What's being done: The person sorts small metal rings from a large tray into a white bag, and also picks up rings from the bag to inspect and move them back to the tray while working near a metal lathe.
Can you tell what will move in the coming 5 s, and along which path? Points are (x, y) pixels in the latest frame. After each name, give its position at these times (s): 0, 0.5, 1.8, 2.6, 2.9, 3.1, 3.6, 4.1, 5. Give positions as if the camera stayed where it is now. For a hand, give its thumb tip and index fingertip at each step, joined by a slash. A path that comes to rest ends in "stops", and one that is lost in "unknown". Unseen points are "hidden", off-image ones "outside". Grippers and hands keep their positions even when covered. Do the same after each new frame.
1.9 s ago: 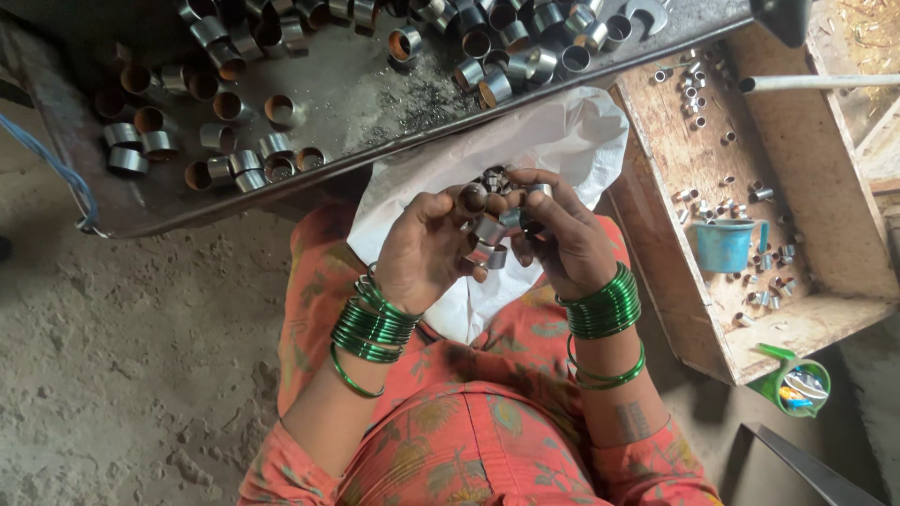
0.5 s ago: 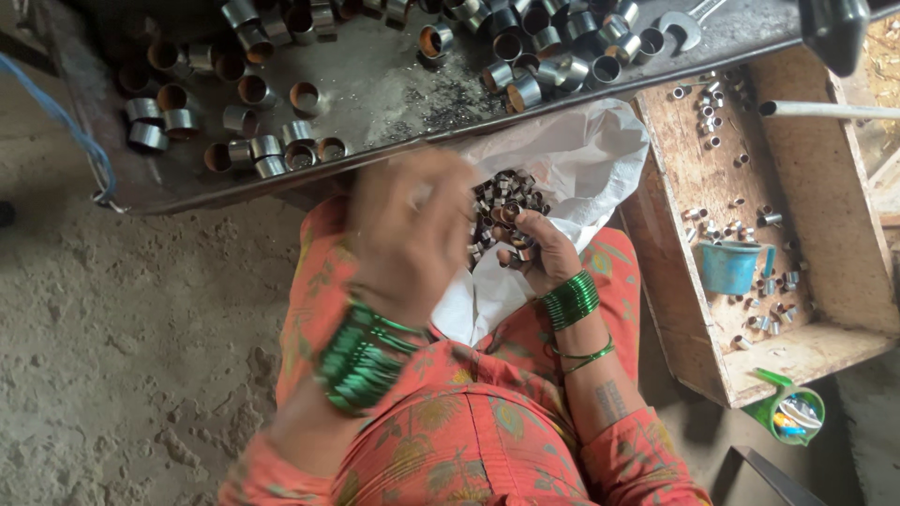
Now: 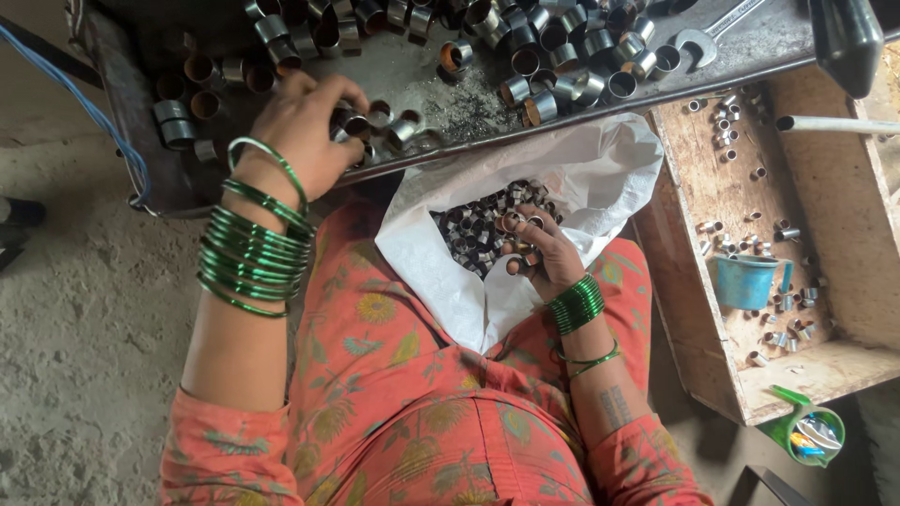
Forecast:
bunch of small metal rings: (342, 126) (491, 210) (540, 242) (538, 241) (543, 234) (542, 227) (538, 220) (538, 222) (543, 228)
bunch of small metal rings: (387, 129) (417, 124) (417, 124) (417, 124) (417, 124) (417, 124) (426, 115) (472, 111) (484, 241)
left hand: (359, 154)/(351, 101) (481, 233)/(494, 168) (477, 228)/(490, 211) (332, 435)/(323, 434) (327, 419)/(319, 415) (339, 373)/(332, 367) (445, 113)/(414, 81) (510, 104)/(493, 125) (475, 226)/(498, 205)
right hand: (521, 223)/(518, 216) (548, 217)/(523, 201) (574, 214)/(548, 207) (587, 214)/(538, 209) (588, 210)/(540, 205) (592, 207)/(536, 200) (593, 196)/(543, 179) (592, 197)/(543, 186) (591, 207)/(540, 200)

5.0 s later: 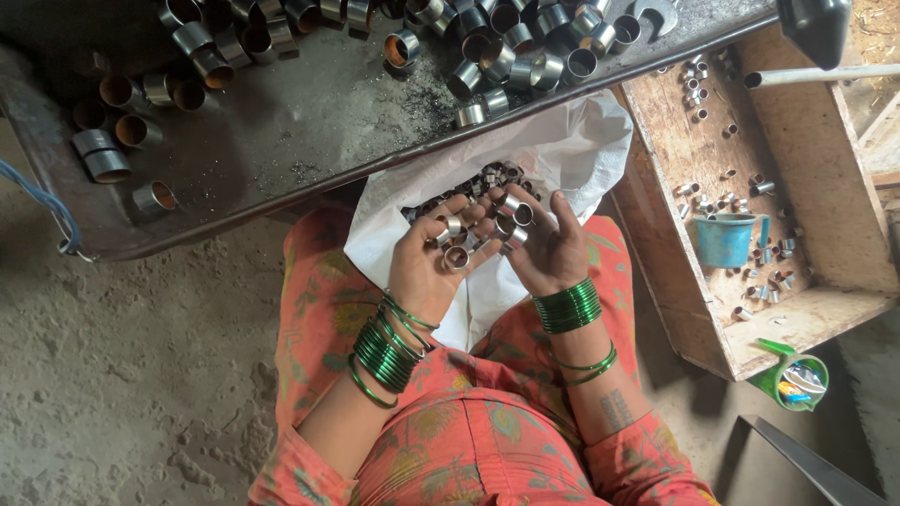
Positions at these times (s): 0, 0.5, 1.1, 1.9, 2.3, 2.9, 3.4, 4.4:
bunch of small metal rings: (512, 221) (493, 214) hidden hidden hidden hidden hidden hidden
bunch of small metal rings: (451, 242) (441, 240) (457, 246) (463, 250) (490, 276) (488, 257) (473, 240) hidden
bunch of small metal rings: hidden hidden hidden outside (527, 219) (510, 222) (509, 228) (511, 219)
bunch of small metal rings: hidden hidden hidden (453, 88) (453, 88) (453, 88) (453, 88) (461, 44)
left hand: (441, 228)/(462, 203) (419, 221)/(447, 203) (447, 211)/(472, 218) (450, 223)/(473, 228) (469, 233)/(511, 247) (514, 256)/(509, 242) (471, 210)/(477, 211) (491, 96)/(478, 24)
right hand: (559, 194)/(508, 190) (484, 193)/(483, 186) (504, 78)/outside outside (533, 197)/(534, 181) (523, 205)/(516, 205) (523, 201)/(512, 203) (533, 197)/(504, 183)

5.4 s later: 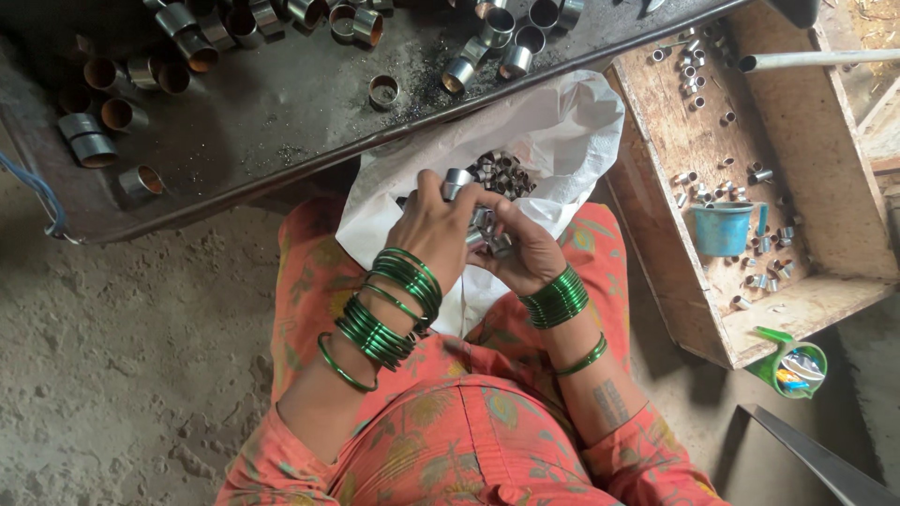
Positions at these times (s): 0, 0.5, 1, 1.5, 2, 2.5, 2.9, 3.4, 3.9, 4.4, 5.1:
bunch of small metal rings: (491, 236) (487, 230) (507, 219) (491, 196) hidden hidden hidden hidden hidden hidden hidden
bunch of small metal rings: (456, 186) (429, 208) (418, 214) (436, 217) (457, 239) (453, 230) (454, 239) (459, 241) (465, 243) hidden hidden
bunch of small metal rings: (499, 46) (499, 46) (499, 46) (499, 46) (499, 46) (499, 46) (499, 46) (494, 36) (547, 99) (523, 208) (498, 217)
left hand: (463, 237)/(479, 198) (453, 227)/(444, 186) (433, 223)/(432, 196) (434, 218)/(441, 193) (449, 207)/(470, 212) (466, 215)/(469, 207) (458, 211)/(473, 225) (479, 238)/(484, 245) (453, 205)/(483, 222) (470, 218)/(493, 209) (441, 204)/(471, 198)
right hand: (508, 200)/(475, 193) (496, 213)/(477, 191) (534, 191)/(492, 172) (514, 182)/(484, 166) (497, 196)/(495, 185) (495, 201)/(506, 177) (497, 184)/(517, 144) (455, 89)/outside (521, 131)/(533, 70) (504, 216)/(518, 189) (513, 209)/(528, 189)

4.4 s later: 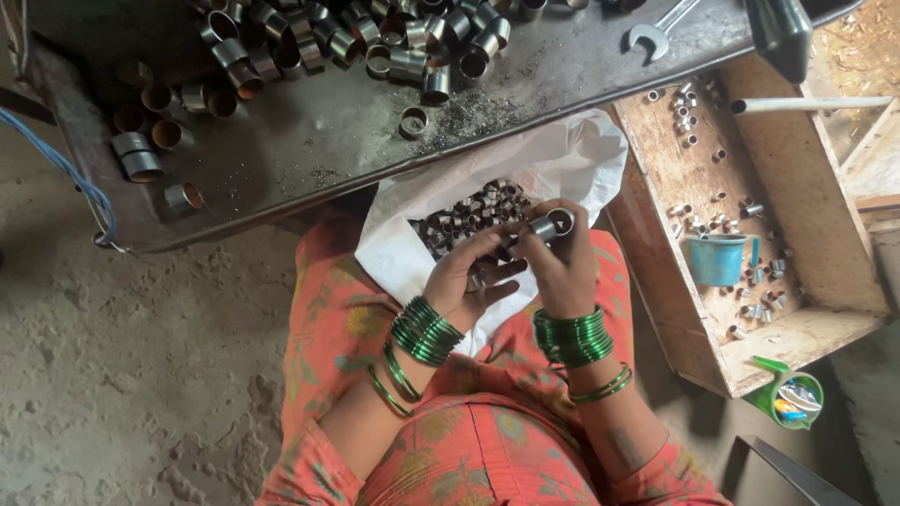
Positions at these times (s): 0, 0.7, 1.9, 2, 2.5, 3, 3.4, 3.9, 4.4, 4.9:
bunch of small metal rings: (541, 229) (516, 238) (517, 238) (514, 242) (503, 257) (501, 261) (499, 259) (488, 267) (496, 244) (512, 237)
bunch of small metal rings: (408, 65) (408, 65) (437, 31) (436, 44) (503, 233) (495, 235) (464, 235) (454, 244) (434, 229) (544, 194)
left hand: (490, 237)/(511, 230) (460, 224)/(489, 219) (460, 54)/(443, 5) (465, 49)/(449, 14) (492, 280)/(501, 236) (472, 273)/(494, 243) (470, 257)/(474, 224) (451, 258)/(463, 230) (447, 237)/(449, 217) (546, 216)/(546, 165)
right hand: (523, 237)/(537, 212) (531, 230)/(545, 211) (525, 213)/(505, 214) (525, 213)/(497, 215) (532, 224)/(492, 222) (513, 235)/(481, 226) (532, 225)/(488, 225) (513, 234)/(477, 234) (525, 217)/(489, 213) (591, 172)/(548, 154)

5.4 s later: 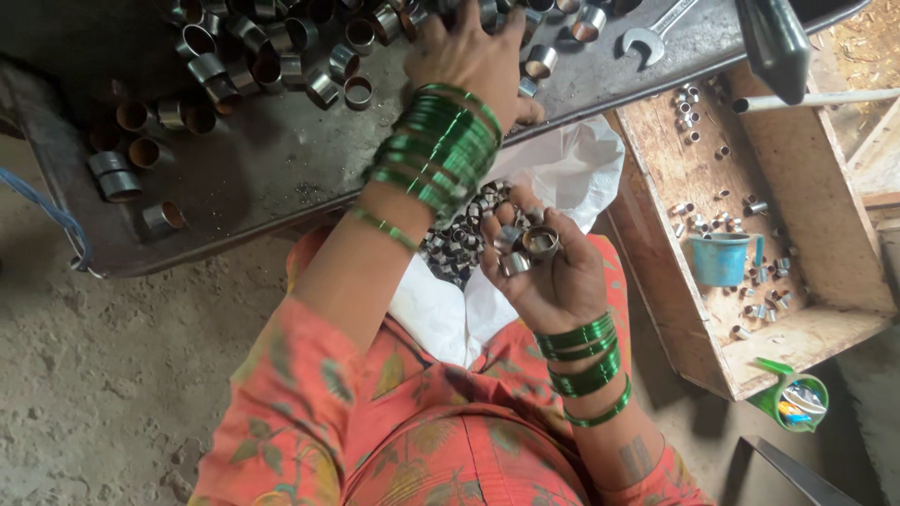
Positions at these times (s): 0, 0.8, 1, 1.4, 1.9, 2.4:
bunch of small metal rings: (485, 35) (501, 195) (498, 229) (504, 223) (510, 217) (516, 211)
left hand: (531, 101)/outside (526, 219)/(525, 153) (514, 250)/(521, 194) (525, 232)/(547, 182) (551, 202)/(577, 160) (577, 48)/outside
right hand: (555, 212)/(518, 192) (573, 213)/(526, 202) (558, 216)/(508, 200) (548, 212)/(520, 187) (554, 197)/(546, 175) (536, 206)/(525, 192)

